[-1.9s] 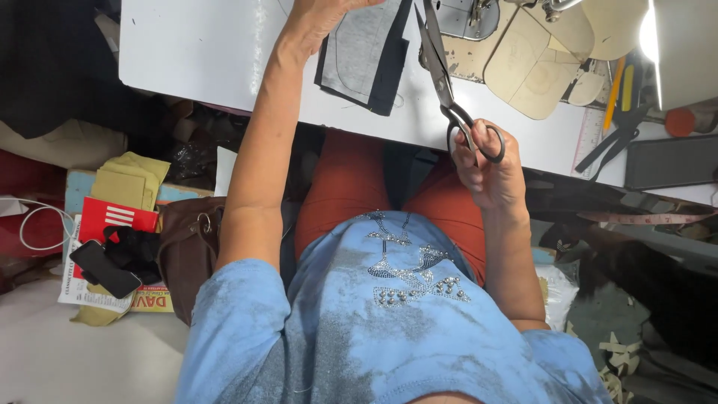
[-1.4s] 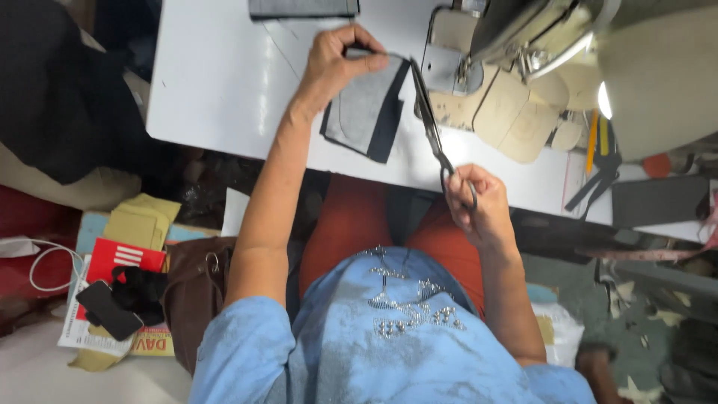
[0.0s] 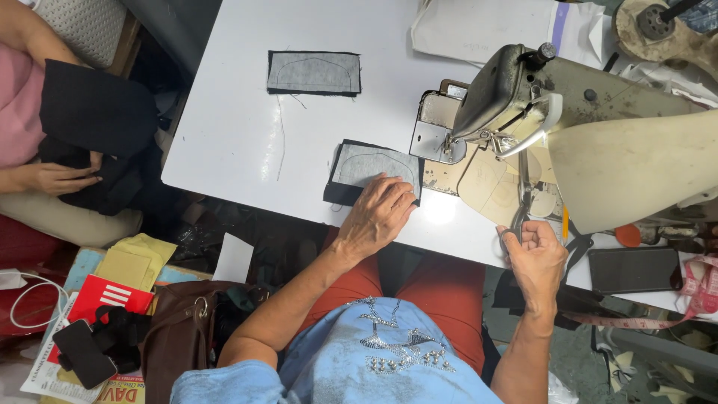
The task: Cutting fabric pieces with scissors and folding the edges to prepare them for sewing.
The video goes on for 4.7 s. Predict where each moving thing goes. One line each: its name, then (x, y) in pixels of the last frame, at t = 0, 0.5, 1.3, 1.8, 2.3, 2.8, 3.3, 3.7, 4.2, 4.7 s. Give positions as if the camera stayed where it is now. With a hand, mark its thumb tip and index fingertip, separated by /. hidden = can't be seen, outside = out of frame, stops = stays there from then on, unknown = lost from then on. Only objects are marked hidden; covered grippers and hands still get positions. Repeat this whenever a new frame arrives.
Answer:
grey and black stitched fabric piece: (375, 174) (377, 176) (377, 175) (376, 176) (378, 179) (378, 204) (365, 236) (402, 222) (366, 176) (369, 176)
left hand: (412, 206)/(410, 199) (413, 206)/(411, 200) (413, 206)/(411, 201) (413, 207)/(412, 201) (413, 208)/(412, 205) (405, 251)/(412, 230) (380, 276)/(393, 278) (396, 290)/(389, 259) (385, 187)/(375, 174) (389, 188)/(373, 170)
right hand: (506, 229)/(517, 229) (509, 230)/(520, 230) (509, 229)/(520, 231) (510, 229)/(521, 231) (516, 236)/(528, 228) (460, 269)/(457, 275) (397, 259)/(388, 263) (413, 231)/(404, 229) (452, 217)/(450, 208) (515, 246)/(521, 236)

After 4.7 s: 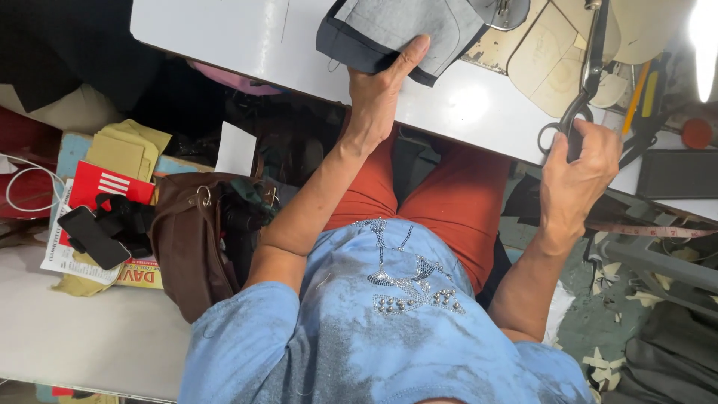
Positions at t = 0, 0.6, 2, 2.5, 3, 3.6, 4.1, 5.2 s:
large metal scissors with black handles: (590, 84) (601, 99) (453, 136) (454, 137) (452, 138) (450, 139) (456, 136) (458, 137)
grey and black stitched fabric piece: (402, 28) (402, 33) (415, 67) (420, 69) (418, 69) (411, 66) (423, 70) (417, 73)
left hand: (428, 46)/(407, 21) (418, 37)/(420, 29) (456, 75)/(432, 57) (462, 68)/(437, 60) (462, 73)/(442, 66) (439, 70)/(442, 54) (459, 74)/(447, 64) (382, 86)/(437, 78)
right hand: (565, 136)/(576, 123) (567, 144)/(581, 147) (427, 184)/(439, 197) stops

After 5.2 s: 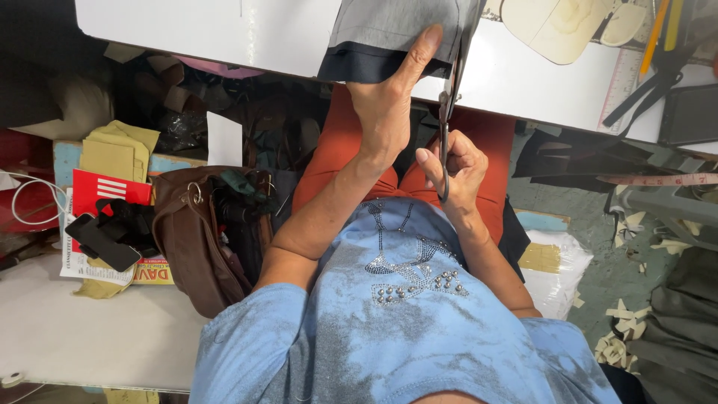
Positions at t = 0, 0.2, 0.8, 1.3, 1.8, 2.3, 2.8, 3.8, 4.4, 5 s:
large metal scissors with black handles: (448, 99) (447, 101) (446, 104) (444, 107) (443, 107) (444, 113) (445, 120) (447, 123) (447, 123) (453, 117)
grey and black stitched fabric piece: (398, 30) (398, 32) (394, 30) (389, 30) (381, 32) (383, 33) (386, 35) (396, 43) (396, 38) (402, 53)
left hand: (362, 50)/(422, 33) (383, 54)/(425, 34) (391, 57)/(415, 35) (432, 55)/(408, 30) (425, 51)/(396, 22) (421, 53)/(400, 23) (417, 56)/(387, 20) (417, 40)/(406, 39) (419, 41)/(410, 37) (429, 59)/(407, 70)
right hand: (419, 149)/(437, 167) (418, 150)/(438, 170) (419, 155)/(437, 174) (420, 157)/(439, 176) (420, 157)/(440, 175) (422, 162)/(443, 181) (426, 170)/(448, 187) (424, 173)/(447, 190) (426, 173)/(447, 190) (432, 167)/(450, 182)

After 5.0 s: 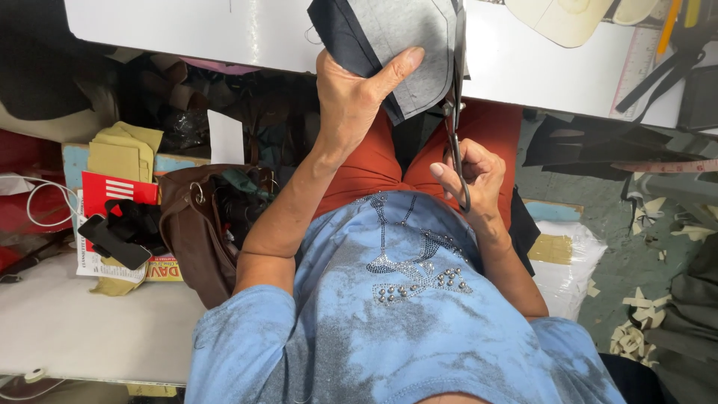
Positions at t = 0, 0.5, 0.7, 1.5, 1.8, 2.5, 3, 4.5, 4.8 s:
grey and black stitched fabric piece: (393, 45) (391, 45) (393, 45) (393, 53) (394, 54) (397, 44) (403, 54) (406, 52) (405, 46)
left hand: (421, 50)/(399, 63) (421, 52)/(407, 53) (422, 53)/(403, 62) (423, 59)/(401, 66) (424, 60)/(393, 77) (414, 32)/(398, 44) (419, 31)/(406, 17) (419, 39)/(414, 49) (418, 28)/(392, 51)

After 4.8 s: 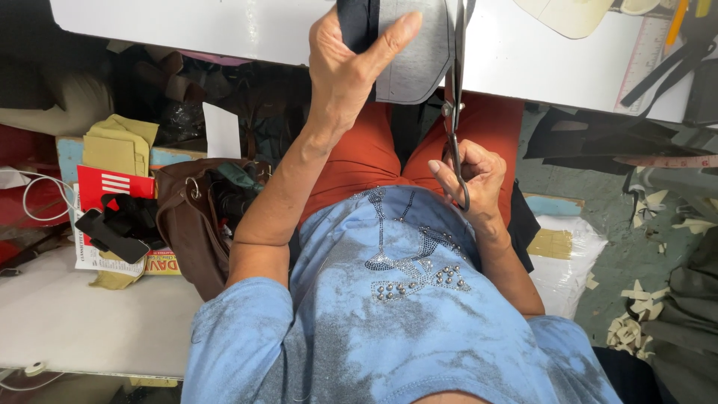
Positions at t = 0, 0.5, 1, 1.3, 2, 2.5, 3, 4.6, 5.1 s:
grey and black stitched fabric piece: (403, 39) (413, 47) (408, 47) (405, 48) (408, 53) (402, 53) (397, 61) hidden (382, 67)
left hand: (416, 20)/(389, 45) (421, 22)/(393, 37) (417, 20)/(392, 34) (414, 21)/(393, 29) (422, 33)/(387, 45) (420, 30)/(383, 44) (422, 41)/outside unknown

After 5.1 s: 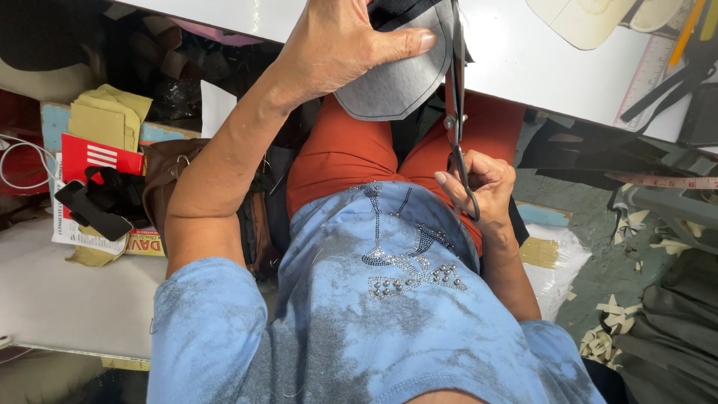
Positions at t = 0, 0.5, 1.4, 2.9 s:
grey and black stitched fabric piece: (398, 58) (391, 55) (398, 57) (400, 80)
left hand: (429, 33)/(415, 9) (429, 30)/(396, 6) (435, 40)/(366, 23) (432, 72)/(396, 75)

